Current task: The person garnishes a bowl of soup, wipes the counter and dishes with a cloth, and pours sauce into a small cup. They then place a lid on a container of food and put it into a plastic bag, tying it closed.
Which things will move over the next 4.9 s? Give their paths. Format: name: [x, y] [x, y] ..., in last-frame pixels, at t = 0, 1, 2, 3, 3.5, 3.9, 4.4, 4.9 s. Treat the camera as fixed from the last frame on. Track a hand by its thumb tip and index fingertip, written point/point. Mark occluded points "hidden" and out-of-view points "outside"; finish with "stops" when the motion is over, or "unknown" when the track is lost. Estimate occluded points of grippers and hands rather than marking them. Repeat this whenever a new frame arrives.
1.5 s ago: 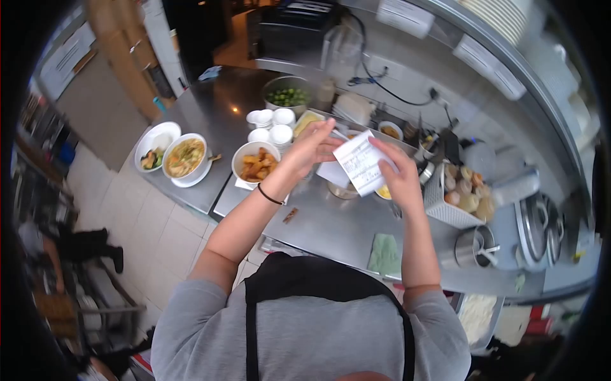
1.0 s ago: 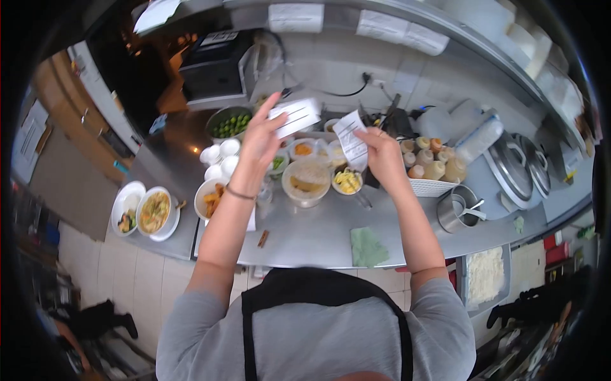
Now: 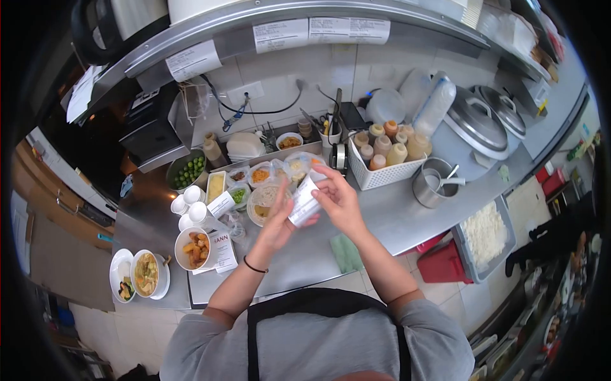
white paper order slip: [305, 198] [406, 319] hidden hidden hidden hidden hidden hidden
white paper order slip: [308, 197] [412, 322] hidden hidden outside outside [233, 334] [245, 310]
left hand: [290, 196]/[285, 175] [404, 318]/[429, 292] unknown
right hand: [314, 194]/[314, 168] [420, 329]/[421, 326] unknown

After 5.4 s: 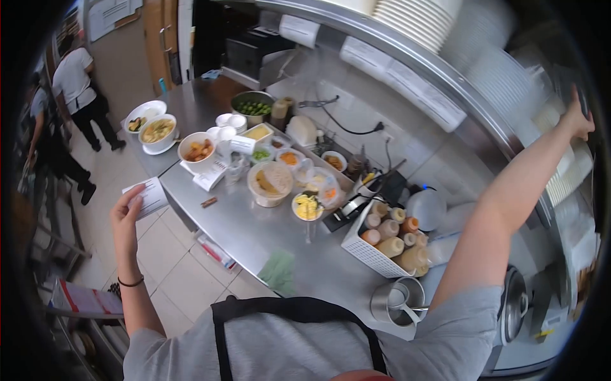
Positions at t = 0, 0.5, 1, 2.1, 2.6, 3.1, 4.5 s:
white paper order slip: [145, 197] [69, 228] [66, 209] [30, 181] hidden hidden hidden
clear round plastic container: [559, 95] [185, 118] [68, 208] [28, 179] hidden hidden hidden
left hand: [139, 197]/[142, 187] [67, 230]/[68, 222] [72, 220]/[66, 210] [31, 183]/[32, 184] [26, 176]/[25, 174] unknown

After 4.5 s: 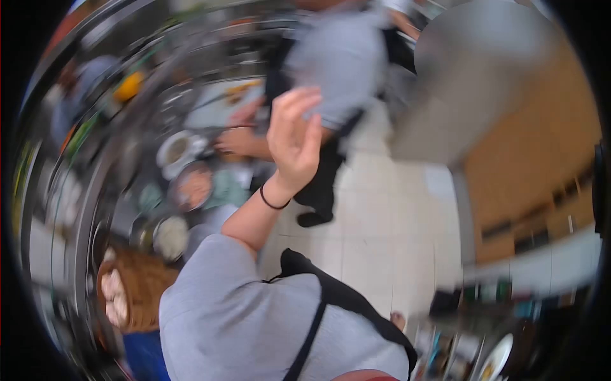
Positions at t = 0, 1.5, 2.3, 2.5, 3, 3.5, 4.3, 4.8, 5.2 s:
white plate of rice and vegetables: hidden [497, 365] [512, 349] [520, 342] [531, 330] stops
bowl of noodle soup on a saucer: outside outside [500, 380] [509, 373] [520, 353] stops
left hand: [313, 118]/[314, 99] [484, 373]/[485, 369] [503, 355]/[506, 349] [513, 346]/[516, 341] [528, 332]/[529, 327] [532, 338]/[533, 330] unknown
right hand: [390, 312]/[393, 312] outside outside outside/[496, 380] [508, 365]/[509, 363] outside/[518, 378] unknown

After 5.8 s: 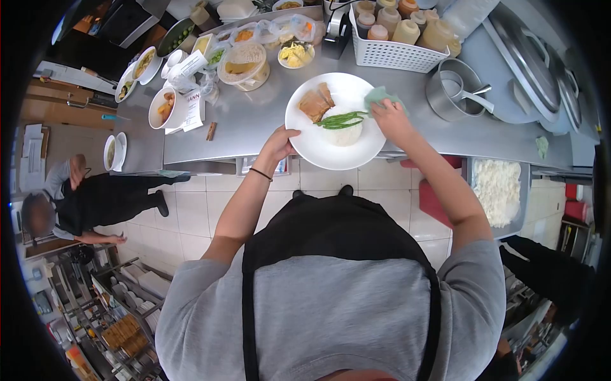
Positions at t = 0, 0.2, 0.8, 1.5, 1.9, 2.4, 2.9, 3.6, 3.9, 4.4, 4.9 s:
green wiping cloth: [382, 101] [387, 133] [331, 168] [423, 108] stops
white plate of chicken, green beans and rice: [336, 121] [338, 122] [334, 121] [287, 116] [287, 111] stops
squeeze bottle of dark sauce: hidden hidden [199, 17] [199, 17] [199, 17] [207, 9] [200, 5] [259, 7] [352, 72] [354, 84] [337, 105]
left hand: [299, 129]/[303, 122] [300, 130]/[304, 124] [293, 131]/[300, 124] [249, 132]/[256, 126] [237, 142]/[245, 138] [250, 271]/[252, 274] [241, 252]/[242, 254] [213, 215]/[214, 215] [207, 198]/[208, 197] [215, 192]/[215, 192] [220, 193]/[220, 193]
right hand: [380, 118]/[376, 111] [375, 147]/[376, 144] [320, 176]/[315, 172] [298, 42]/[300, 34] [213, 17]/[211, 12] [193, 6]/outside [190, 7]/outside outside [356, 61]/[375, 49] [345, 79]/[367, 62] [336, 105]/[319, 89]

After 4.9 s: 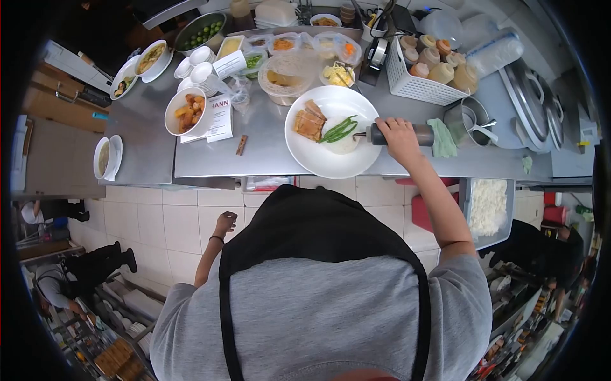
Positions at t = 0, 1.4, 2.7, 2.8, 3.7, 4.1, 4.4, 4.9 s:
white plate of chicken, green beans and rice: [333, 131] [333, 131] [334, 137] [326, 138] [126, 123] [134, 111] [132, 107] [132, 106]
squeeze bottle of dark sauce: [398, 135] [241, 10] hidden hidden hidden hidden hidden hidden
left hand: [237, 213]/[235, 213] [253, 272]/[253, 275] [294, 159]/[298, 140] [284, 166]/[288, 146] [123, 149]/[125, 144] [132, 130]/[132, 127] [132, 125]/[135, 124] [128, 150]/[131, 148]
right hand: [393, 134]/[380, 118] [233, 15]/outside [374, 155]/[375, 140] [373, 153]/[374, 136] [295, 115]/[301, 106] [283, 115]/[292, 107] [280, 116]/[287, 108] [290, 118]/[296, 109]

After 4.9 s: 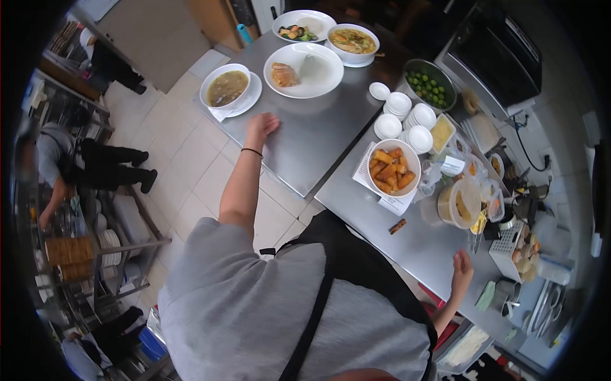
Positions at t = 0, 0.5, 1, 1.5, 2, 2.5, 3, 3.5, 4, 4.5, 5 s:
green wiping cloth: [486, 296] [486, 296] [486, 296] [486, 296] [486, 296] [486, 296] [486, 296] [486, 296] [486, 296] [481, 296] [459, 295]
small white sauce dish: [379, 91] [382, 92] [400, 92] [475, 195] [498, 230] [498, 237] [505, 230] [393, 116] [338, 124] [365, 107] [365, 107]
large squeeze bottle of brown sauce: [527, 270] [527, 270] [528, 272] [550, 285] [530, 259] [535, 255] [538, 257] [538, 276] [529, 272] stops
left hand: [268, 112]/[272, 111] [387, 109]/[388, 107] [415, 104]/[415, 91] [487, 203]/[484, 194] [506, 229]/[502, 226] [505, 233]/[502, 230] [507, 223]/[506, 221] [386, 113]/[387, 110] [330, 121]/[328, 121] [339, 109]/[338, 108] [312, 192]/[313, 192]
right hand: [457, 254]/[461, 247] [464, 266]/[470, 260] [531, 278]/[534, 282] [558, 288]/[565, 301] [534, 268]/[544, 257] [535, 259]/[535, 249] [534, 266]/[550, 256] [541, 264]/[549, 275] [529, 269]/[529, 275] [470, 296]/[473, 294] [462, 290]/[465, 288]

